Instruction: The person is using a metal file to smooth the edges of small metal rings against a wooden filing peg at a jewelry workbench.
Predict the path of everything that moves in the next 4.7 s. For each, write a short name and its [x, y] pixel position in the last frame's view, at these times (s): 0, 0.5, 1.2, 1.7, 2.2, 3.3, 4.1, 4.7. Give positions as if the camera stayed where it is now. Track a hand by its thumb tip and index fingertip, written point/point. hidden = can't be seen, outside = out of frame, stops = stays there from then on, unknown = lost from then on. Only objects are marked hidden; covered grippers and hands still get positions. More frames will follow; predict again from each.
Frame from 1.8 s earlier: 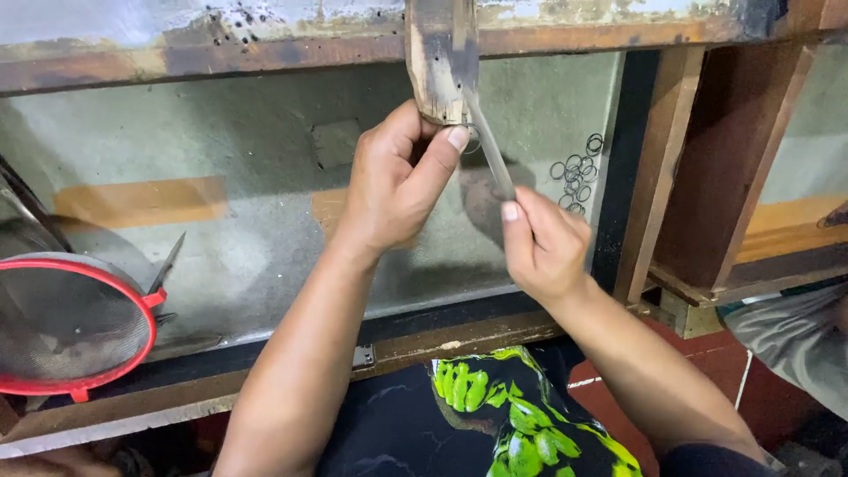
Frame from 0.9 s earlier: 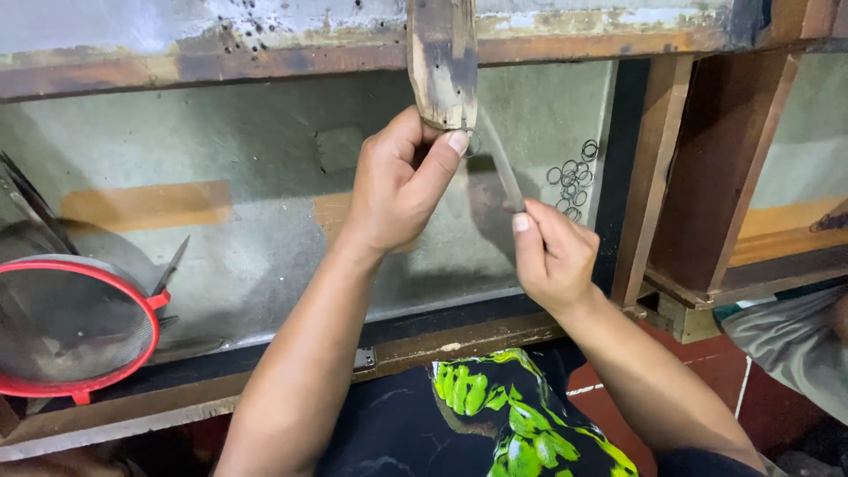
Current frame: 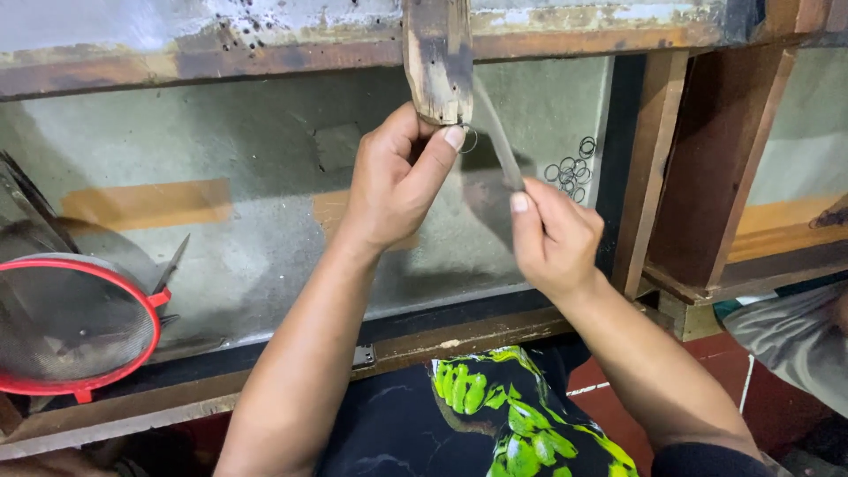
metal hand file: [500, 139] [485, 147] [585, 232] [580, 289] [592, 288] [580, 268] [514, 216] [510, 191]
small dark metal ring: [464, 138] [463, 140] [513, 283] [518, 316] [526, 319] [518, 312] [464, 230] [454, 141]
left hand: [448, 128]/[443, 154] [449, 127]/[444, 153] [504, 280]/[514, 272] [506, 318]/[518, 302] [520, 327]/[521, 304] [517, 311]/[515, 320] [468, 227]/[484, 229] [465, 147]/[480, 161]
right hand: [519, 196]/[505, 186] [507, 203]/[497, 192] [529, 290]/[529, 274] [537, 325]/[531, 310] [538, 337]/[536, 320] [535, 325]/[530, 307] [536, 276]/[536, 237] [539, 243]/[540, 213]

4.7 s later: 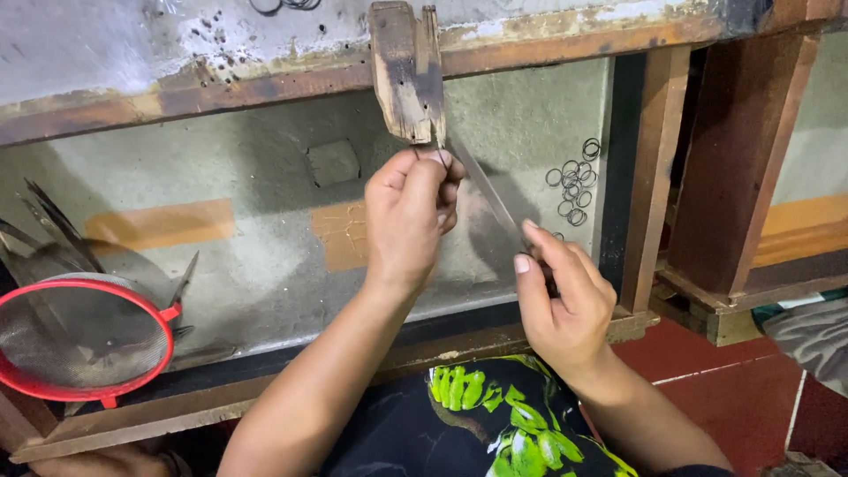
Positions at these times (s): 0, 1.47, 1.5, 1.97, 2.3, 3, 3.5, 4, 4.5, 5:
metal hand file: [494, 204] [513, 197] [505, 189] [477, 177] [483, 187] [482, 173] [490, 180] [461, 142] [438, 110] [428, 107]
left hand: [445, 162]/[461, 175] [431, 159]/[446, 185] [431, 158]/[445, 184] [432, 160]/[443, 183] stops
right hand: [526, 256]/[524, 226] [537, 239]/[538, 213] [534, 235]/[536, 211] [519, 226]/[514, 210] [521, 229]/[519, 217] [522, 224]/[519, 211] [531, 230]/[528, 220] [506, 203]/[501, 189] [487, 172]/[479, 153] [479, 170]/[470, 155]

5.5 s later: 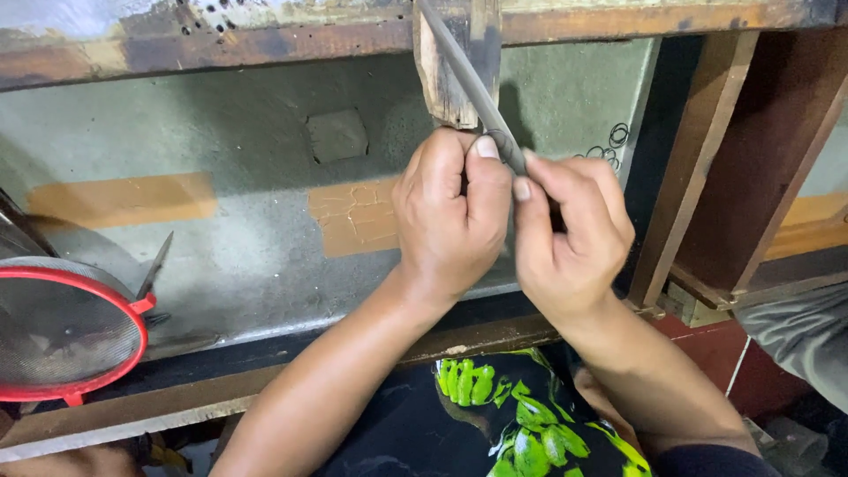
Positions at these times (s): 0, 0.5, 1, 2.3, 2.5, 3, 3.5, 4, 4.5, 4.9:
metal hand file: [477, 93] [487, 108] [510, 128] [504, 83] [493, 123] [495, 104] [492, 75] [510, 72] [581, 212] [644, 259]
small dark metal ring: [493, 143] [495, 144] [488, 142] [482, 138] [478, 139] [474, 136] [473, 137] [476, 140] [538, 269] [565, 337]
left hand: [478, 145]/[481, 168] [477, 143]/[482, 170] [474, 142]/[485, 176] [478, 136]/[492, 169] [478, 138]/[485, 168] [481, 139]/[481, 168] [479, 137]/[478, 168] [481, 139]/[478, 175] [531, 263]/[557, 250] [544, 345]/[551, 324]
right hand: [528, 172]/[526, 152] [536, 186]/[533, 167] [550, 205]/[548, 186] [542, 157]/[537, 131] [538, 199]/[533, 180] [538, 190]/[532, 169] [531, 155]/[529, 131] [540, 145]/[540, 121] [555, 285]/[556, 264] [595, 342]/[579, 323]

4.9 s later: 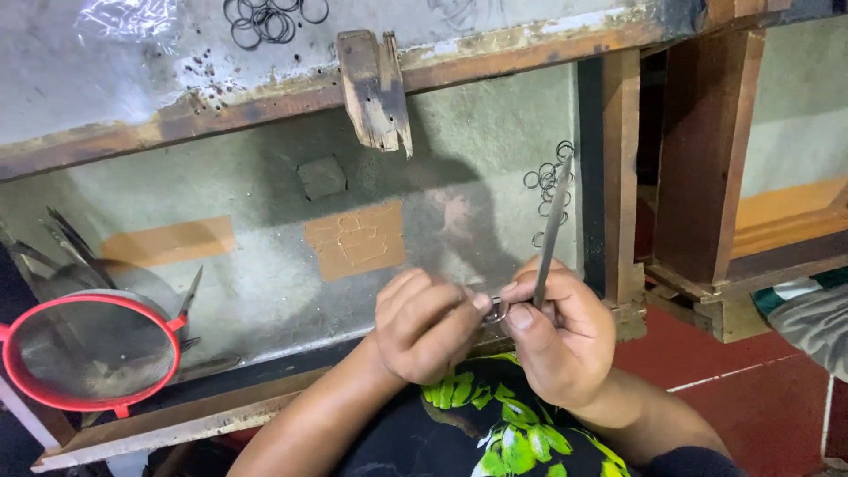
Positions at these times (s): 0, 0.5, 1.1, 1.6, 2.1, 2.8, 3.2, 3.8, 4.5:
metal hand file: [551, 236] [541, 255] [540, 273] [528, 313] [550, 291] [506, 262] [533, 238] [521, 230] [437, 149]
small dark metal ring: [494, 309] [511, 339] [512, 337] [492, 331] [482, 323] [514, 314] [536, 316] [521, 307] [412, 171]
left hand: [474, 316]/[480, 299] [500, 350]/[499, 335] [509, 360]/[493, 326] [484, 327]/[495, 312] [489, 317]/[507, 326] [511, 319]/[507, 329] [532, 317]/[529, 315] [514, 307]/[509, 297] [401, 165]/[417, 172]
right hand: [518, 311]/[511, 299] [526, 329]/[511, 319] [531, 328]/[517, 318] [519, 360]/[511, 336] [527, 342]/[523, 325] [533, 312]/[520, 305] [558, 311]/[538, 309] [542, 302]/[524, 294] [481, 208]/[466, 171]

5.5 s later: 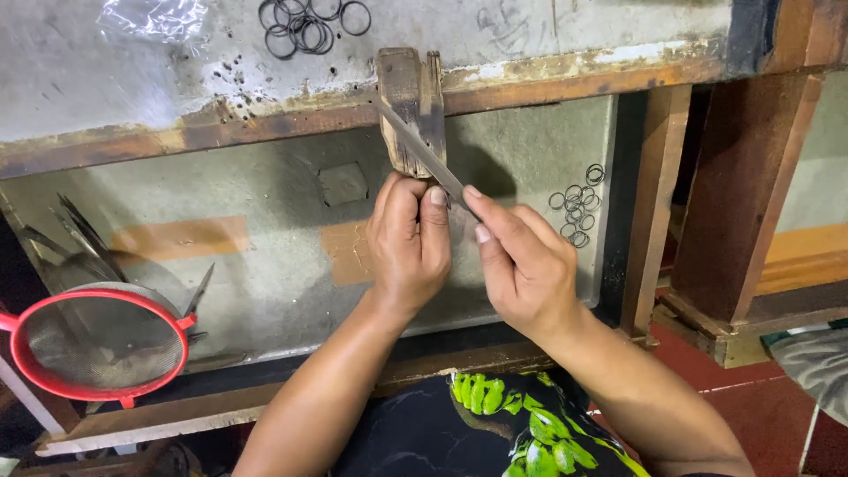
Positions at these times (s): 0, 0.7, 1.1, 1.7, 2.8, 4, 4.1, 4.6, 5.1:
metal hand file: [428, 159] [442, 165] [510, 217] [621, 238] [628, 233] [518, 266] [519, 273] [495, 349] [487, 361]
small dark metal ring: [441, 193] [441, 192] [508, 260] hidden hidden hidden hidden hidden hidden
small dark metal ring: hidden hidden hidden hidden [368, 17] [481, 342] [480, 346] [469, 370] [464, 359]
left hand: [433, 187]/[438, 206] [432, 188]/[435, 204] [508, 254]/[507, 246] [464, 230]/[471, 214] [342, 19]/[330, 14] [467, 358]/[472, 349] [465, 365]/[468, 354] [456, 380]/[462, 369] [453, 363]/[456, 367]
right hand: [485, 224]/[463, 194] [498, 237]/[482, 206] [518, 269]/[519, 255] [609, 291]/[615, 270] [609, 289]/[610, 269] [500, 340]/[493, 326] [496, 347]/[492, 326] [483, 372]/[490, 355] [479, 369]/[483, 351]

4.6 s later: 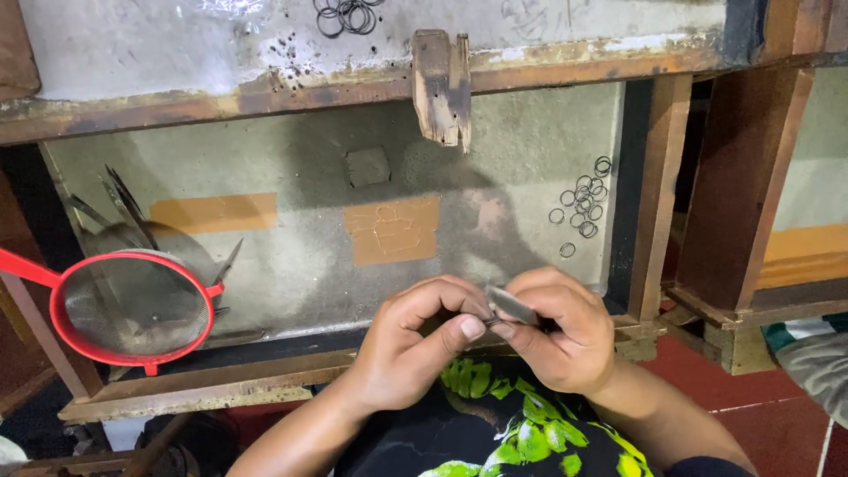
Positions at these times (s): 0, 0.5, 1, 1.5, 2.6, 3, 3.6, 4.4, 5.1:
metal hand file: [511, 305] [504, 315] [506, 261] [489, 236] [482, 241] [488, 265] [467, 306] [439, 348] [471, 307]
small dark metal ring: [488, 321] [482, 312] [493, 288] [491, 274] [498, 291] [498, 311] hidden hidden [482, 324]
left hand: [477, 322]/[482, 318] [473, 313]/[474, 321] [466, 301]/[475, 279] [481, 268]/[489, 260] [492, 297]/[493, 287] [490, 308]/[496, 300] [474, 310]/[480, 294] [481, 320]/[481, 327] [471, 316]/[489, 312]
right hand: [500, 326]/[507, 310] [496, 321]/[500, 308] [502, 297]/[511, 285] [499, 294]/[500, 274] [515, 288]/[508, 279] [512, 310]/[505, 298] [494, 333]/[511, 304] [507, 346]/[500, 321] [505, 322]/[505, 311]

